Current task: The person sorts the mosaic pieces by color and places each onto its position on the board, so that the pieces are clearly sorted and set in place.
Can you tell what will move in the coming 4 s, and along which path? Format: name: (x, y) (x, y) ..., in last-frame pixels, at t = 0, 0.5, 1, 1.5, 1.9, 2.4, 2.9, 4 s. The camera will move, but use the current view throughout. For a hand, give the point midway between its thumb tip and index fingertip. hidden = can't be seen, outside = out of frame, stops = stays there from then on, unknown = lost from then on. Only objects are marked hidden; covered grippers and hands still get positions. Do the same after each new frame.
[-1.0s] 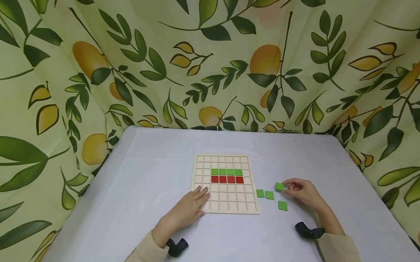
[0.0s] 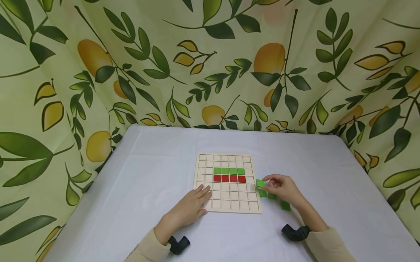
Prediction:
green square mosaic tile: (261, 183) (252, 183) (244, 184) (236, 184) (232, 184) (224, 186) (220, 186) (217, 185)
right hand: (266, 187) (258, 187) (250, 187) (242, 188) (237, 188) (228, 190) (224, 189) (222, 188)

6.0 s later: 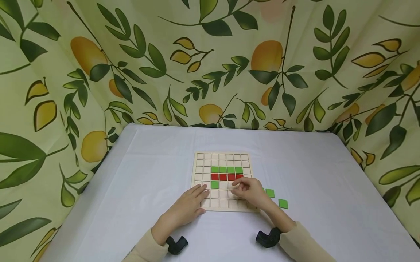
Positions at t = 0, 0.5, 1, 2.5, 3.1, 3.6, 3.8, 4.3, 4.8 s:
green square mosaic tile: (283, 204) (283, 204) (283, 204) (283, 204) (283, 203) (282, 202) (282, 202) (282, 201) (278, 196)
right hand: (234, 192) (245, 196) (253, 197) (286, 205) (287, 206) (288, 205) (288, 205) (288, 204) (285, 200)

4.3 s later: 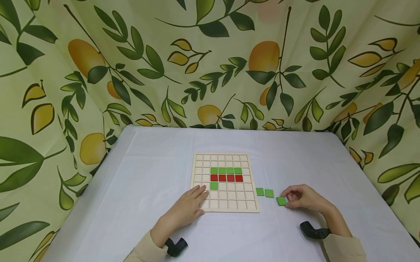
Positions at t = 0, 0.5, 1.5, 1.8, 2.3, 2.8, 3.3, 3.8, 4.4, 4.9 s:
green square mosaic tile: (282, 201) (277, 196) (263, 188) (259, 186) (253, 186) (246, 185) (239, 185) (233, 187) (227, 186) (223, 186)
right hand: (288, 204) (284, 200) (269, 192) (265, 190) (258, 190) (251, 189) (245, 190) (238, 192) (232, 190) (228, 189)

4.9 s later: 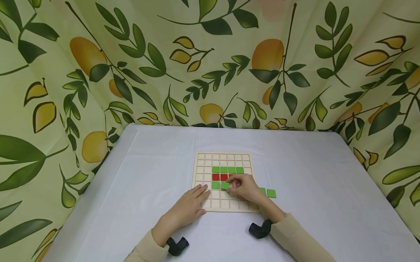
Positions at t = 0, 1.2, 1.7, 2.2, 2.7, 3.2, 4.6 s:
right hand: (229, 188) (228, 188) (231, 188) (239, 193) (251, 195) (264, 192) (278, 196)

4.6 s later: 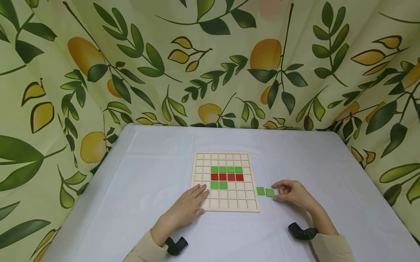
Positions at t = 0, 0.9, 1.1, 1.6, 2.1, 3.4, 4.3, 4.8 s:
green square mosaic tile: (270, 192) (270, 192) (270, 191) (267, 190) (260, 188) (244, 186) (235, 185) (233, 185)
right hand: (277, 195) (277, 196) (277, 195) (274, 194) (266, 192) (250, 189) (241, 189) (239, 188)

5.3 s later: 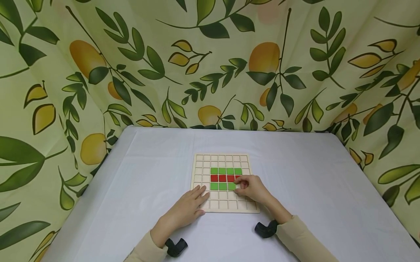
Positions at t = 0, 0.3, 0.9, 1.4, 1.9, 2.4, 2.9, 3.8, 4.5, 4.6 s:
right hand: (237, 190) (237, 190) (237, 189) (238, 189) (245, 190) (253, 192) (258, 193) (264, 194) stops

